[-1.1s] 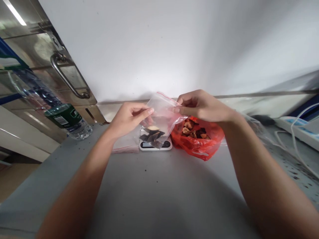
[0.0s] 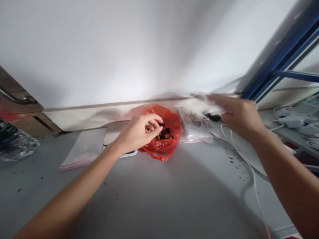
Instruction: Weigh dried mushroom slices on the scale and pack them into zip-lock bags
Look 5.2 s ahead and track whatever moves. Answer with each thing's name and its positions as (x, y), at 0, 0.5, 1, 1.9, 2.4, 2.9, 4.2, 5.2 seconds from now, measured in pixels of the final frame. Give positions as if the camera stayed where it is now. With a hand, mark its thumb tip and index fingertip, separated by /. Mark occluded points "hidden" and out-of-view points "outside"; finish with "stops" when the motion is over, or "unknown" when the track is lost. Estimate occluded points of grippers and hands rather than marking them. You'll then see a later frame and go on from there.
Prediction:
clear zip-lock bag with dark mushroom slices: (182, 111) (190, 123) (189, 125) stops
handful of dried mushroom slices: hidden hidden hidden hidden (153, 122) (120, 129) (117, 135) (117, 135)
left hand: (161, 127)/(163, 126) (170, 136)/(173, 137) (134, 134)/(127, 141) (125, 137)/(121, 142) (111, 135)/(108, 140) (96, 142)/(100, 142) (101, 144)/(105, 138) (81, 165)/(87, 160)

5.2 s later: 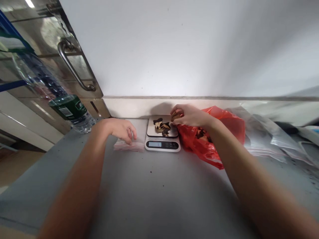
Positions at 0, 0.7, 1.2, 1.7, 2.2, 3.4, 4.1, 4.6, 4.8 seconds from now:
clear zip-lock bag: (131, 137) (131, 137) (131, 137) (132, 132) (136, 122) (129, 129) (135, 132) (137, 133) (133, 130)
handful of dried mushroom slices: (162, 126) (162, 126) (162, 126) (162, 126) (162, 126) (161, 126) (161, 124) (150, 123) (134, 133)
left hand: (132, 146)/(133, 143) (132, 144)/(135, 143) (130, 140)/(131, 140) (134, 128)/(138, 128) (143, 113)/(141, 113) (144, 134)/(143, 118) (150, 140)/(149, 123) (160, 135)/(154, 125) (153, 131)/(149, 121)
right hand: (174, 124)/(169, 117) (175, 121)/(165, 117) (186, 118)/(182, 114) (199, 123)/(196, 122) (149, 119)/(157, 131) (165, 135)/(158, 118) (171, 126)/(163, 124) (151, 124)/(146, 111) (152, 111)/(150, 107)

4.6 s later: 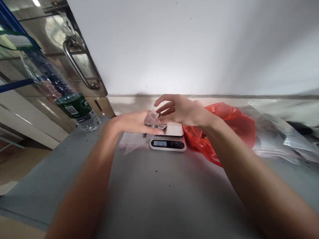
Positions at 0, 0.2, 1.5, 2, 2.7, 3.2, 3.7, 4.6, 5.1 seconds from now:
clear zip-lock bag: (142, 131) (139, 128) (144, 134) (149, 126) (183, 119) (188, 117) (189, 120) (186, 122) (194, 121)
handful of dried mushroom slices: (157, 121) (140, 131) (139, 140) (146, 137) (180, 132) (178, 130) (178, 137) (175, 135) (180, 134)
left hand: (167, 134)/(159, 123) (159, 129)/(154, 119) (166, 138)/(158, 125) (166, 124)/(164, 116) (177, 101)/(176, 107) (170, 99)/(166, 104) (174, 101)/(174, 106) (172, 103)/(173, 106) (177, 112)/(175, 116)
right hand: (157, 123)/(152, 109) (158, 110)/(156, 106) (168, 122)/(167, 119) (167, 97)/(166, 101) (185, 104)/(201, 104) (197, 112)/(205, 114) (194, 115)/(198, 118) (182, 118)/(198, 122) (184, 110)/(202, 116)

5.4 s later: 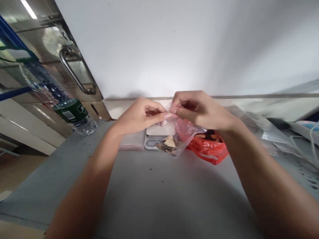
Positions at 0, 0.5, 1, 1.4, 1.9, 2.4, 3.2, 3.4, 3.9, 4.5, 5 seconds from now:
clear zip-lock bag: (175, 131) (199, 120) (316, 96) (264, 123) (258, 124) stops
red plastic bag of dried mushrooms: (207, 143) (207, 143) (207, 143) (207, 143) (236, 129) (218, 124) (215, 131) (214, 130) (205, 131) stops
handful of dried mushroom slices: (168, 145) (176, 131) (243, 100) (254, 111) hidden hidden (258, 115) stops
handful of dried mushroom slices: hidden hidden hidden hidden hidden hidden hidden (202, 122) (217, 122) (179, 114) (160, 126)
left hand: (172, 117)/(167, 126) (176, 127)/(173, 119) (223, 106)/(214, 96) (232, 138)/(224, 142) (211, 139)/(207, 142) (187, 134)/(190, 141) (184, 138)/(183, 148) (181, 138)/(183, 146) (169, 129)/(170, 136) (144, 125)/(146, 125) (133, 129)/(137, 122)
right hand: (168, 113)/(179, 118) (201, 90)/(220, 98) (278, 101)/(254, 95) (246, 133)/(243, 116) (243, 114)/(234, 112) (230, 111)/(225, 101) (203, 131)/(204, 132) (203, 127)/(206, 128) (203, 127)/(212, 126) (166, 118)/(170, 120) (159, 125)/(154, 128)

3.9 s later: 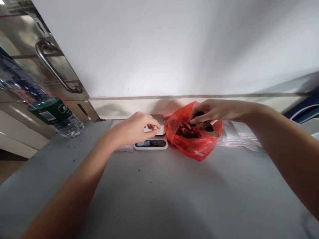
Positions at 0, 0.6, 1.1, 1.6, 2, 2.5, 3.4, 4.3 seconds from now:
handful of dried mushroom slices: (202, 121) (166, 114) (150, 126) (150, 129) (153, 127) stops
left hand: (157, 130)/(158, 137) (131, 126)/(135, 125) (120, 131)/(125, 123) (123, 133)/(129, 124) (125, 134)/(130, 126) (134, 141)/(138, 139) (135, 143)/(139, 146) (133, 127)/(136, 130)
right hand: (189, 126)/(198, 126) (153, 119)/(157, 120) (147, 125)/(143, 128) (146, 125)/(144, 127) (144, 121)/(144, 123) (150, 114)/(156, 119) (159, 118)/(157, 116) (150, 113)/(150, 116)

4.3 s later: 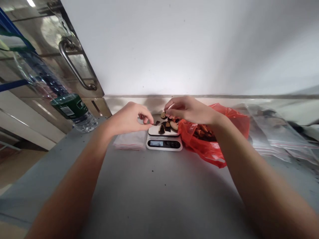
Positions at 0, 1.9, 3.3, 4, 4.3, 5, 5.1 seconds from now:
clear zip-lock bag: (132, 136) (131, 136) (138, 120) (131, 128) stops
left hand: (149, 124)/(151, 128) (129, 142)/(127, 144) (142, 113)/(143, 111) (149, 137)/(147, 116) (149, 137)/(147, 118) unknown
right hand: (166, 111)/(165, 115) (188, 122)/(177, 116) (155, 120)/(152, 119) (158, 107)/(162, 106) (156, 117)/(157, 123) (160, 122)/(163, 113) (159, 128)/(162, 114)

